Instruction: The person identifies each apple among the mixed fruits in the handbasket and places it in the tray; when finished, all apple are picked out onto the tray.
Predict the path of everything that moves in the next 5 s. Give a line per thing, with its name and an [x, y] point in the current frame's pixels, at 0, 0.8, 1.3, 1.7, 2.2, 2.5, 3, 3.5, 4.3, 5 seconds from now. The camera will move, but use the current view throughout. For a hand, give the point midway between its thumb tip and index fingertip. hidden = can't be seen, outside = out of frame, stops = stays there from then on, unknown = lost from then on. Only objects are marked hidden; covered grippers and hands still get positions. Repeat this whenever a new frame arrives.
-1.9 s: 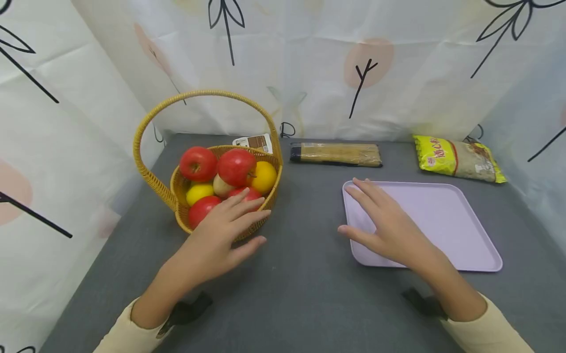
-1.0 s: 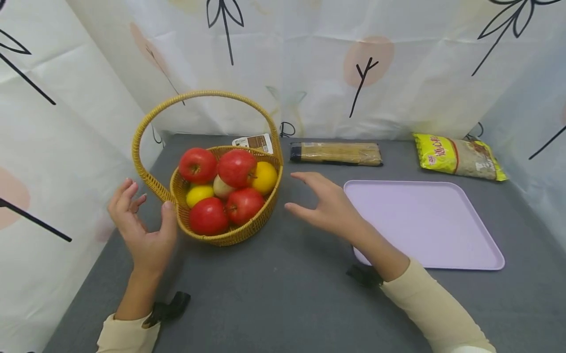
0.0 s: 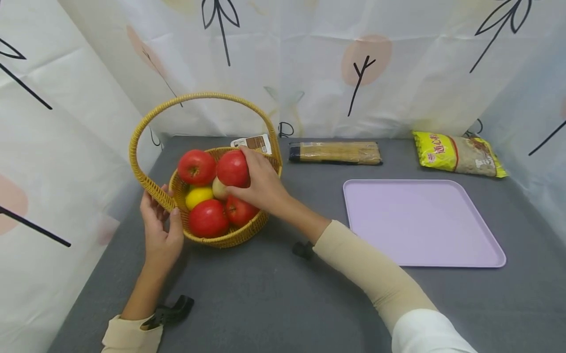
red apple: [233, 168] [238, 170] [243, 176] [253, 178] [276, 183] [293, 184] [327, 180] [353, 179] [365, 185] [363, 185]
right hand: [230, 168] [232, 170] [235, 173] [245, 176] [268, 182] [285, 184] [319, 179] [347, 177] [360, 185] [359, 185]

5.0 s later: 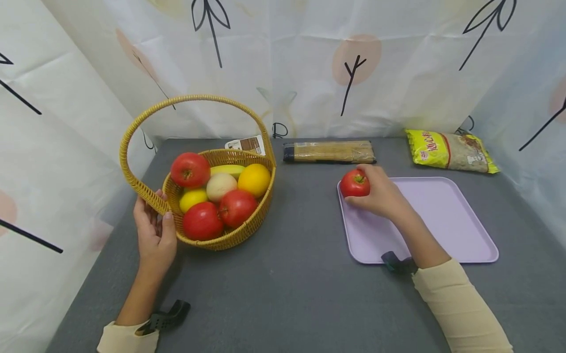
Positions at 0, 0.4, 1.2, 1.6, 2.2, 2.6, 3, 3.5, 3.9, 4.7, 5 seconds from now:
red apple: [238, 208] [238, 208] [238, 208] [238, 208] [238, 208] [232, 207] [229, 208] [227, 210] [225, 211] [227, 203] [228, 201]
right hand: [352, 184] [351, 183] [335, 179] [289, 186] [238, 206] [228, 210] [224, 215] [225, 216] [225, 213] [227, 208] [226, 206]

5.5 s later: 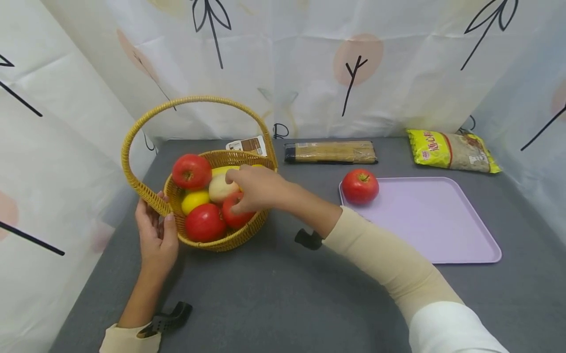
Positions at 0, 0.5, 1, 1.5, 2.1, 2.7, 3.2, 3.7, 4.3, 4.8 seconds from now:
red apple: [237, 210] [229, 212] [231, 210] [232, 205] [233, 202] [246, 202] [265, 202] [288, 200] [318, 195] [351, 183]
right hand: [230, 199] [225, 217] [231, 215] [226, 206] [224, 203] [236, 203] [256, 203] [279, 203] [311, 197] [343, 182]

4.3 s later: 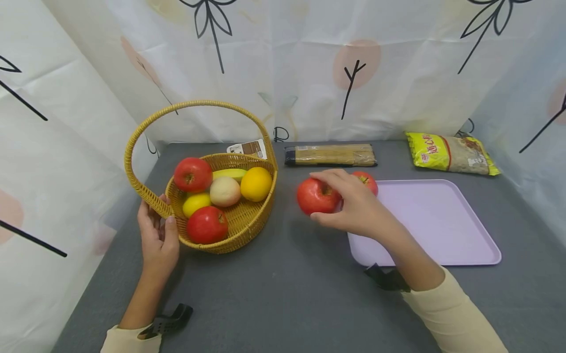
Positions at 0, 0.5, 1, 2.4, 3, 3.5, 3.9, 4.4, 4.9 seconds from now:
red apple: [317, 196] [349, 185] [375, 174] [396, 180] [395, 184] stops
right hand: [310, 198] [342, 184] [369, 171] [391, 174] [390, 179] [388, 181] [389, 177] [352, 170] [264, 196]

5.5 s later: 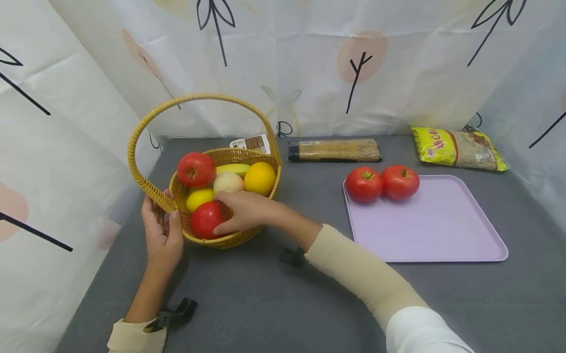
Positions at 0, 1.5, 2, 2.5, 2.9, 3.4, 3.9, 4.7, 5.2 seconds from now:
red apple: [209, 220] [212, 218] [211, 215] [218, 207] [231, 202] [247, 195] [267, 185] [315, 171] [341, 164]
right hand: [211, 219] [206, 216] [205, 215] [210, 207] [222, 200] [238, 195] [261, 184] [310, 170] [339, 161]

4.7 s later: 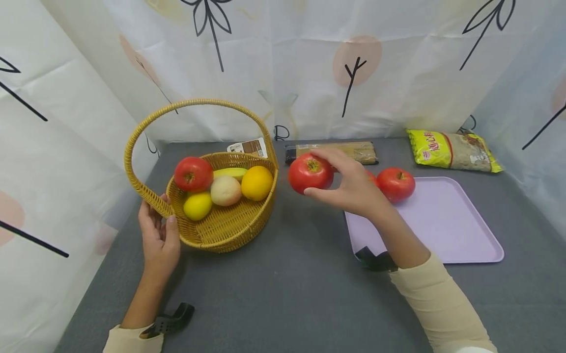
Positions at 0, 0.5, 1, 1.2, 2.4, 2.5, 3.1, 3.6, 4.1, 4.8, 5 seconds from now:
red apple: [310, 174] [337, 167] [362, 164] [377, 165] [434, 170] [433, 172] [435, 180] stops
right hand: [306, 173] [335, 164] [362, 160] [377, 160] [440, 159] [440, 161] [441, 169] [437, 172] [433, 170] [336, 170] [306, 175]

